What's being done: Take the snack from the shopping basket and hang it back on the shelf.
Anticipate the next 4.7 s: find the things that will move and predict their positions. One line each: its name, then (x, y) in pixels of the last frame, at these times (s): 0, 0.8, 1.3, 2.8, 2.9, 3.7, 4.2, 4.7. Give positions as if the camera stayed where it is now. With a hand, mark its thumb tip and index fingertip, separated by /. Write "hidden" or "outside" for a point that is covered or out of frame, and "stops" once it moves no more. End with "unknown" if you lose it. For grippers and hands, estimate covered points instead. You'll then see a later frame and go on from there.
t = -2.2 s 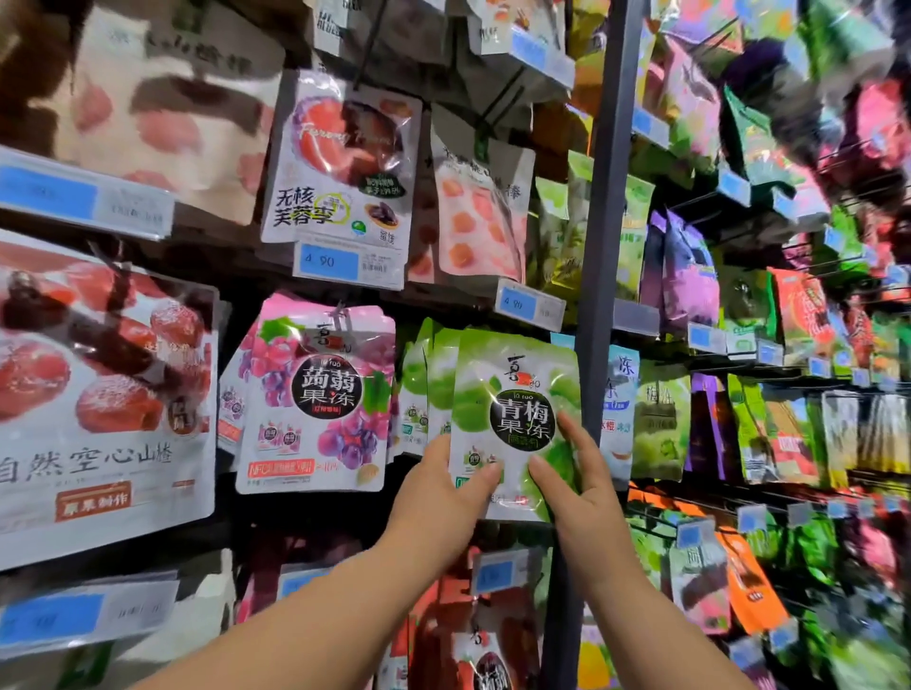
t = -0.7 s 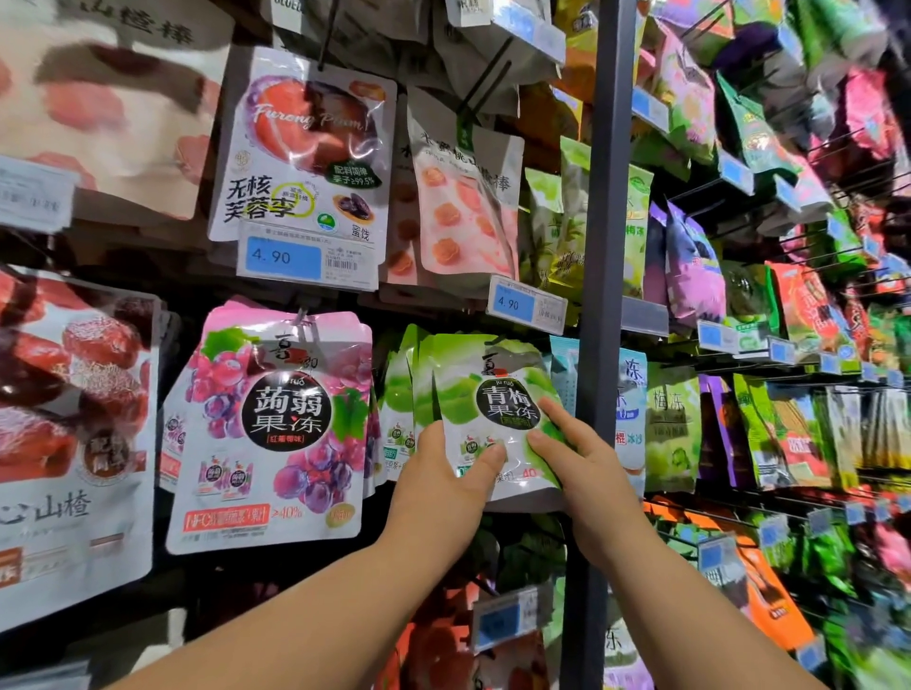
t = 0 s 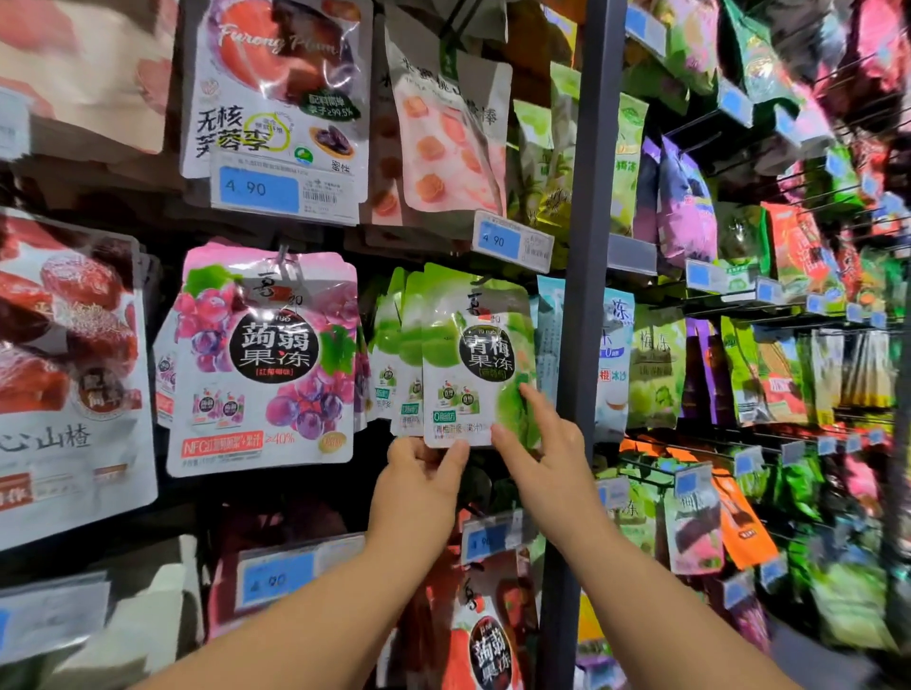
left hand: (460, 437)/(433, 449) outside outside outside outside outside outside outside
right hand: (497, 423)/(520, 373) outside outside outside outside outside outside outside

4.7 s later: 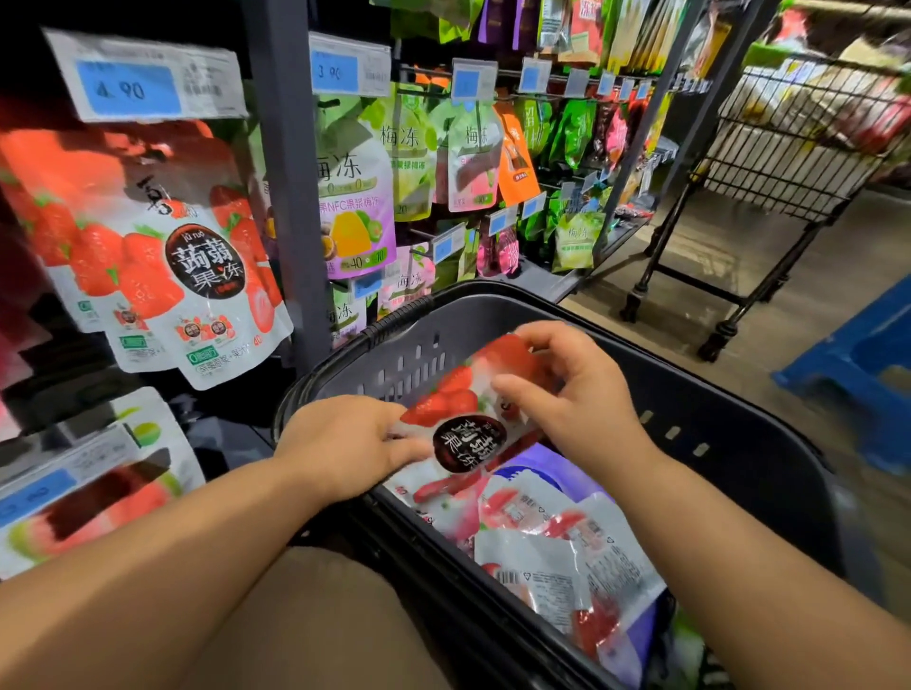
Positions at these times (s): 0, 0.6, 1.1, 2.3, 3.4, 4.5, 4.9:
red strawberry jelly pouch: (467, 430) (412, 367) (390, 348) (392, 350) (373, 332) outside outside
red strawberry jelly pouch: (538, 583) (541, 594) (555, 514) (495, 490) (549, 382) (166, 334) (156, 262)
left hand: (435, 436)/(412, 441) (380, 377)/(365, 409) (370, 364)/(361, 384) (372, 369)/(361, 393) (352, 362)/(368, 370) (9, 411)/(39, 412) outside
right hand: (490, 381)/(505, 345) (522, 575)/(526, 546) (560, 473)/(575, 473) (530, 514)/(505, 475) (576, 387)/(567, 392) (300, 318)/(309, 365) (269, 269)/(257, 291)

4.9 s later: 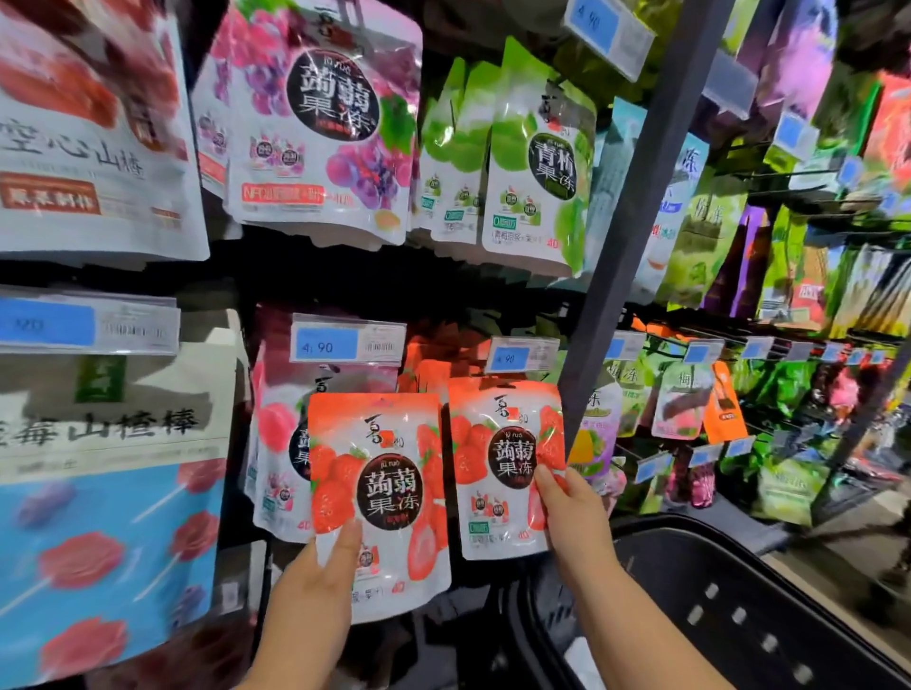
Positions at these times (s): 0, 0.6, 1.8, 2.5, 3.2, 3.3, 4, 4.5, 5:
red strawberry jelly pouch: (380, 498) (379, 500) (457, 486) (492, 457) (479, 453) (478, 449) (457, 429) (457, 432) (469, 441)
red strawberry jelly pouch: (507, 462) (496, 460) (523, 443) hidden hidden hidden hidden hidden hidden
left hand: (357, 511)/(363, 516) (352, 502)/(364, 508) (431, 493)/(447, 496) (468, 462)/(480, 470) (467, 438)/(456, 391) (466, 434)/(455, 389) (447, 412)/(433, 372) (450, 429)/(429, 384) (459, 461)/(445, 408)
right hand: (536, 468)/(525, 482) (524, 466)/(517, 476) (525, 464)/(511, 489) (510, 465)/(523, 423) (488, 462)/(507, 417) (484, 459)/(505, 417) (467, 441)/(472, 411) (469, 447)/(484, 415) (487, 462)/(498, 422)

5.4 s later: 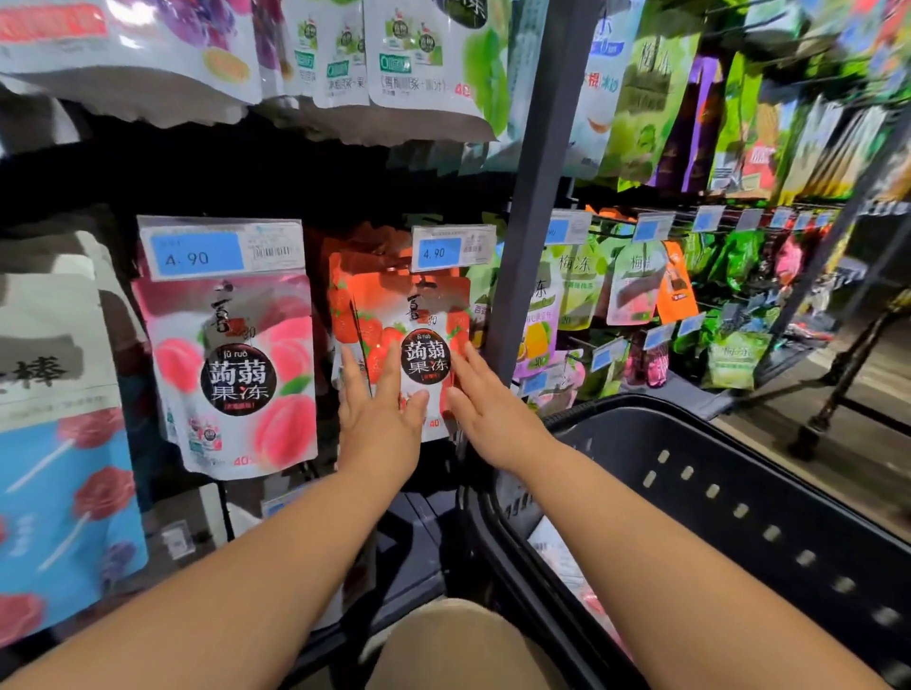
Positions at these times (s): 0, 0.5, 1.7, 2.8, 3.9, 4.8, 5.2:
pink peach jelly pouch: hidden (584, 576) (636, 564) (650, 506) (569, 443) (574, 447) (577, 449)
left hand: (420, 388)/(395, 337) (563, 501)/(554, 487) (576, 531)/(536, 535) (647, 560)/(605, 545) (554, 480)/(537, 465) (563, 488)/(547, 475) (566, 490)/(554, 477)
right hand: (449, 384)/(451, 342) (604, 507)/(596, 480) (676, 503)/(680, 532) (664, 486)/(635, 471) (612, 626)/(606, 576) (656, 504)/(667, 521) (639, 521)/(642, 517)

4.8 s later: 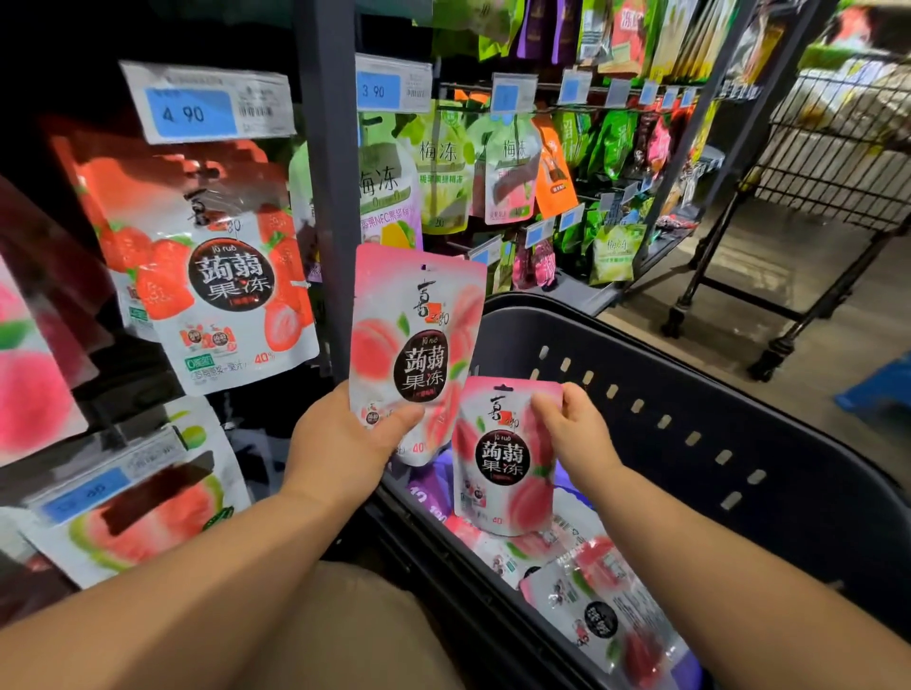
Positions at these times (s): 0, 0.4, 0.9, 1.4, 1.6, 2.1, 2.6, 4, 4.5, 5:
pink peach jelly pouch: (416, 356) (417, 358) (418, 356) (412, 350) (379, 328) (207, 334) outside outside outside outside
pink peach jelly pouch: (505, 455) (497, 453) (545, 442) (548, 436) (548, 400) (438, 300) (133, 342) outside outside hidden
left hand: (421, 404)/(401, 393) (424, 406)/(405, 394) (421, 406)/(400, 396) (416, 397)/(398, 383) (391, 370)/(370, 358) (260, 386)/(234, 403) outside outside outside outside
right hand: (532, 400)/(543, 414) (518, 419)/(520, 415) (556, 415)/(560, 408) (536, 484)/(549, 468) (541, 447)/(550, 430) (456, 395)/(437, 346) (121, 416)/(174, 366) outside/(33, 353) outside outside

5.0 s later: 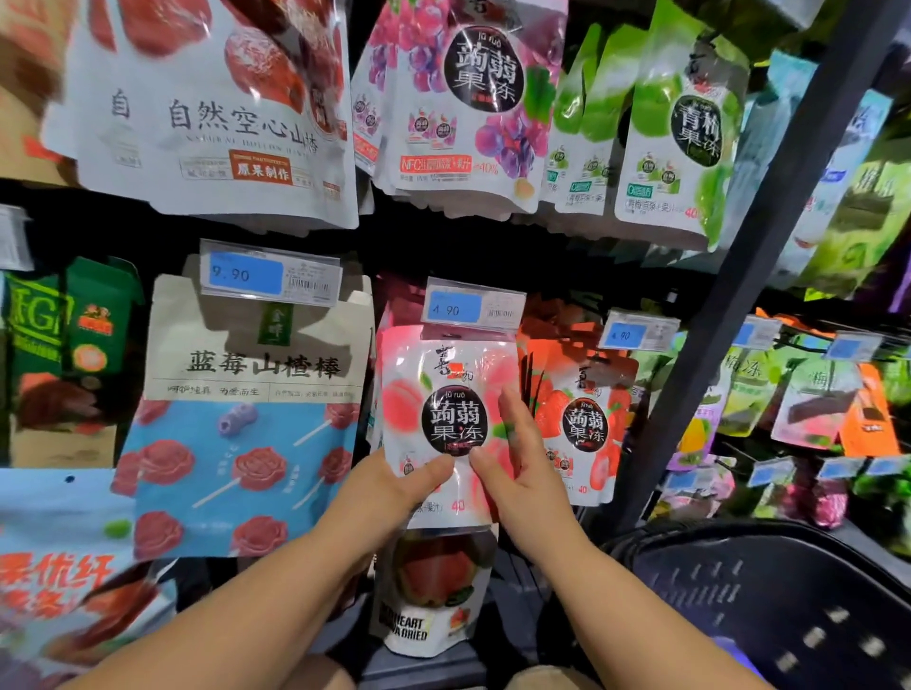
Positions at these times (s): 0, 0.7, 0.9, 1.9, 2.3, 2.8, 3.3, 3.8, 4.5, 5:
pink peach jelly pouch: (451, 424) (449, 412) (449, 412) (446, 396) (454, 397) (519, 452) stops
left hand: (456, 454)/(447, 457) (433, 399)/(387, 365) (430, 384)/(409, 334) (437, 399)/(411, 350) (466, 433)/(444, 376) (779, 651)/(737, 591) (751, 678)/(719, 635) (759, 681)/(727, 660) (772, 689)/(738, 683) outside/(738, 653)
right hand: (469, 450)/(502, 388) (467, 431)/(490, 379) (459, 428)/(489, 373) (454, 422)/(479, 378) (537, 456)/(535, 421) outside outside outside outside outside/(855, 678)

